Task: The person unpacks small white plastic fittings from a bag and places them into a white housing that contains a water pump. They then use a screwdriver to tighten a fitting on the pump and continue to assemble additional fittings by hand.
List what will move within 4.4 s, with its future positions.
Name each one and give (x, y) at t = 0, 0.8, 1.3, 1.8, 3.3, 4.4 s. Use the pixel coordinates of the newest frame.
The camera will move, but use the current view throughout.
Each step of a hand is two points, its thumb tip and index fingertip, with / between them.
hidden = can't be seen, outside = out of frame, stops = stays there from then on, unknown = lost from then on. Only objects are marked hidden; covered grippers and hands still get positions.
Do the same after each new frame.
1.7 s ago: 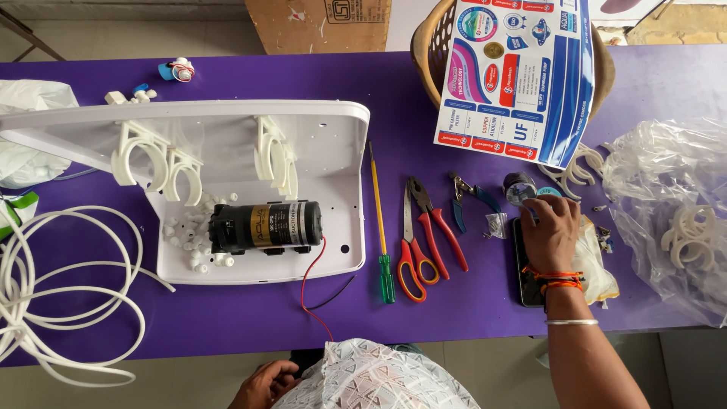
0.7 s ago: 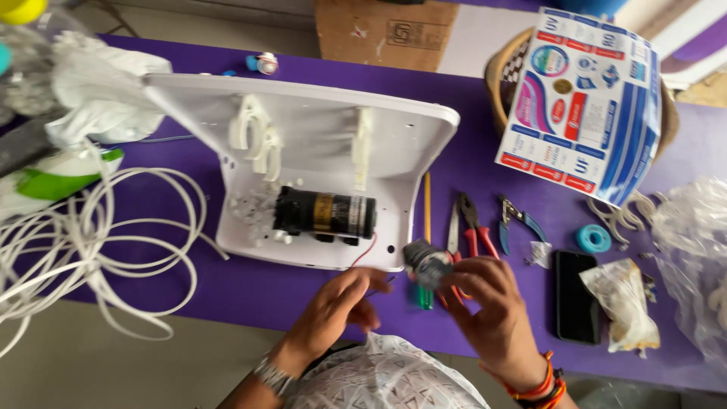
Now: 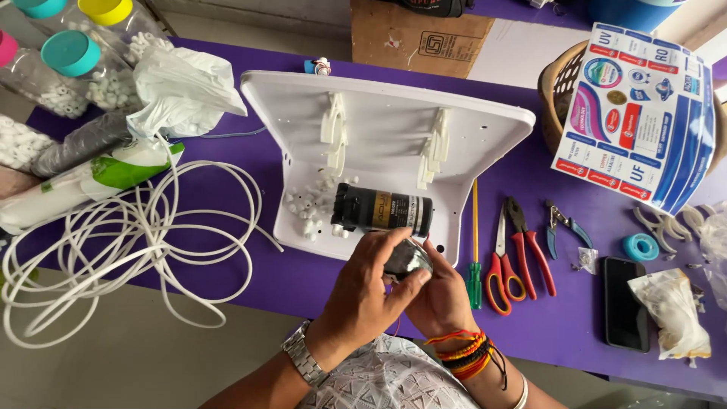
small black printed container: (407, 259) (411, 283) (566, 245) (563, 236) (572, 241) (572, 241)
left hand: (422, 273)/(404, 227) (393, 265)/(411, 266) (420, 281)/(425, 276) (410, 287)/(415, 283) (303, 281)/(295, 269) (297, 262)/(293, 261)
right hand: (431, 243)/(402, 241) (437, 284)/(430, 291) (584, 249)/(590, 257) (584, 235)/(596, 247) (331, 273)/(319, 258) (313, 261)/(315, 255)

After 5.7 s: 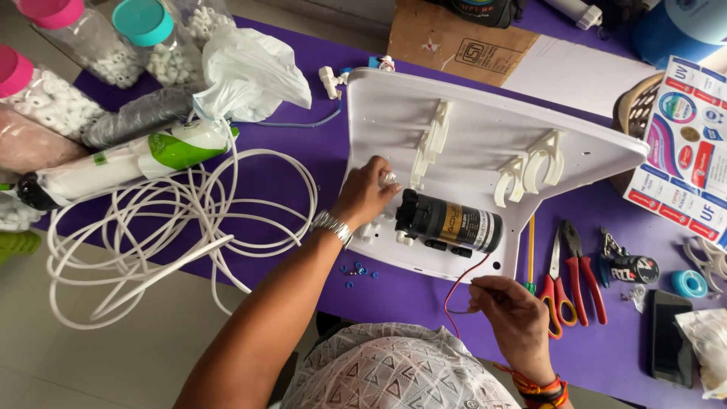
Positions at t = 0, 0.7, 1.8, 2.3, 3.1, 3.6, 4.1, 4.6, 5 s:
small white plastic fitting: (389, 178) (396, 246) (384, 235) (379, 230) (385, 231) (383, 231) (340, 254) (335, 267) (343, 268)
left hand: (397, 189)/(388, 174) (385, 238)/(402, 232) (386, 234)/(387, 220) (377, 224)/(382, 223) (386, 223)/(389, 222) (381, 219)/(385, 219) (342, 233)/(341, 243) (356, 264)/(355, 259) (368, 266)/(370, 261)
right hand: (477, 294)/(476, 281) (426, 252)/(419, 239) (406, 233)/(409, 229) (399, 233)/(402, 228) (404, 238)/(409, 237) (414, 211)/(397, 250) (362, 280)/(361, 270) (366, 269)/(366, 261) (370, 266)/(375, 257)

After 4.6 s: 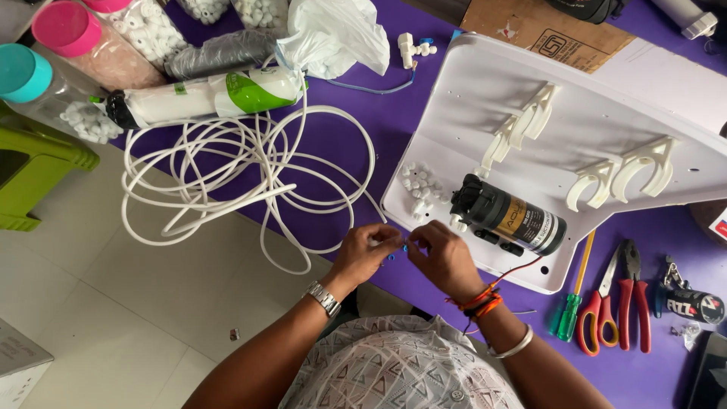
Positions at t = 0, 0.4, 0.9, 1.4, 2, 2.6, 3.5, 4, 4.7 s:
small white plastic fitting: (377, 241) (389, 243) (407, 257) (418, 269) (422, 272) (422, 270) (413, 273) (423, 258) (441, 234)
left hand: (399, 241)/(397, 237) (415, 245)/(417, 241) (422, 239)/(415, 249) (433, 245)/(427, 249) (434, 245)/(427, 255) (434, 244)/(426, 252) (424, 254)/(424, 254) (402, 242)/(388, 249) (432, 225)/(439, 221)
right hand: (410, 248)/(412, 240) (420, 245)/(426, 237) (426, 253)/(434, 247) (436, 257)/(442, 251) (440, 259)/(446, 252) (438, 258)/(447, 252) (433, 260)/(440, 254) (444, 266)/(450, 261) (459, 249)/(469, 244)

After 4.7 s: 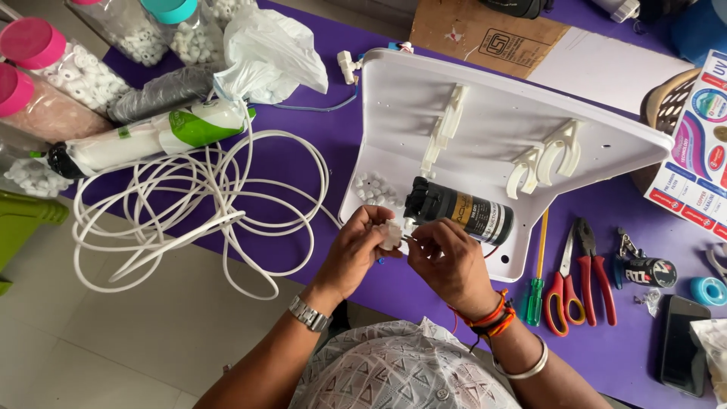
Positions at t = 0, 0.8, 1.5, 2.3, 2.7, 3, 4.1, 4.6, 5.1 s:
small white plastic fitting: (394, 233) (412, 249) (413, 264) (411, 267) (410, 262) (408, 253) (396, 236) (412, 235) (406, 229)
left hand: (383, 225)/(392, 220) (413, 251)/(415, 234) (415, 263)/(417, 247) (417, 263)/(416, 247) (416, 260)/(414, 244) (411, 251)/(411, 237) (391, 241)/(391, 225) (415, 228)/(409, 214) (409, 222)/(406, 209)
right hand: (411, 245)/(418, 239) (435, 266)/(439, 255) (435, 276)/(438, 267) (431, 280)/(434, 270) (432, 279)/(432, 265) (427, 269)/(431, 260) (404, 264)/(404, 248) (434, 245)/(427, 229) (429, 243)/(427, 230)

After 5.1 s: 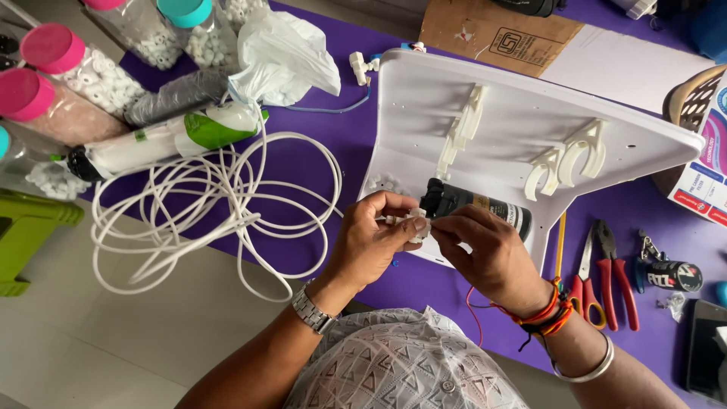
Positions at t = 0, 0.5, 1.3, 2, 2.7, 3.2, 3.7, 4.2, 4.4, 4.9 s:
white plastic housing: (502, 166) (502, 166) (502, 166) (502, 166) (502, 166) (502, 166) (502, 166) (496, 154) (499, 156) (484, 144)
small white plastic fitting: (417, 225) (405, 221) (407, 219) (409, 217) (405, 220) (399, 207) (371, 221) (375, 231) (368, 232) (352, 232)
left hand: (421, 217)/(417, 206) (408, 215)/(407, 206) (410, 212)/(410, 205) (408, 211)/(411, 201) (406, 212)/(409, 207) (393, 204)/(398, 196) (372, 214)/(377, 207) (377, 228)/(384, 219) (370, 227)/(378, 220) (353, 228)/(361, 221)
right hand: (441, 238)/(438, 226) (423, 233)/(420, 221) (421, 234)/(423, 215) (454, 218)/(442, 218) (422, 232)/(422, 236) (422, 229)/(418, 227) (430, 260)/(435, 244) (395, 287)/(426, 210) (393, 278)/(426, 205) (378, 270)/(436, 213)

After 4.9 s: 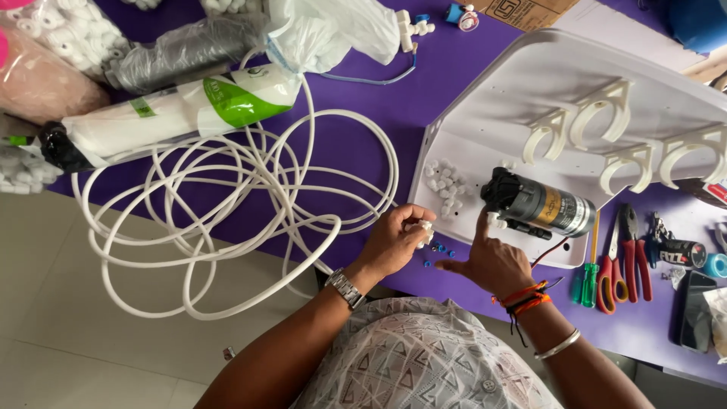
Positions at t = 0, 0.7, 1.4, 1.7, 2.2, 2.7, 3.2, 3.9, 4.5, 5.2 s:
white plastic housing: (574, 148) (584, 176) (604, 186) (599, 180) (585, 171) (566, 174) stops
black water pump with gold label: (540, 204) (529, 214) (536, 220) (532, 213) (533, 215) (544, 224) stops
small white plastic fitting: (424, 233) hidden hidden hidden hidden hidden (422, 299) (422, 279) (422, 266) (430, 266)
left hand: (428, 229)/(432, 221) (488, 164)/(484, 106) (573, 102)/(572, 77) (576, 97)/(579, 73) (556, 82)/(552, 49) (454, 204)/(450, 196) (436, 273)/(447, 282) (433, 265)/(439, 266) (427, 254)/(436, 260) (434, 257)/(441, 263)
right hand: (438, 268)/(494, 209) (523, 242)/(546, 188) (525, 244)/(548, 203) (524, 240)/(547, 197) (523, 244)/(543, 197) (485, 269)/(480, 252) (425, 318)/(444, 264) (465, 275)/(494, 254) (461, 268)/(492, 252) (555, 291)/(566, 290)

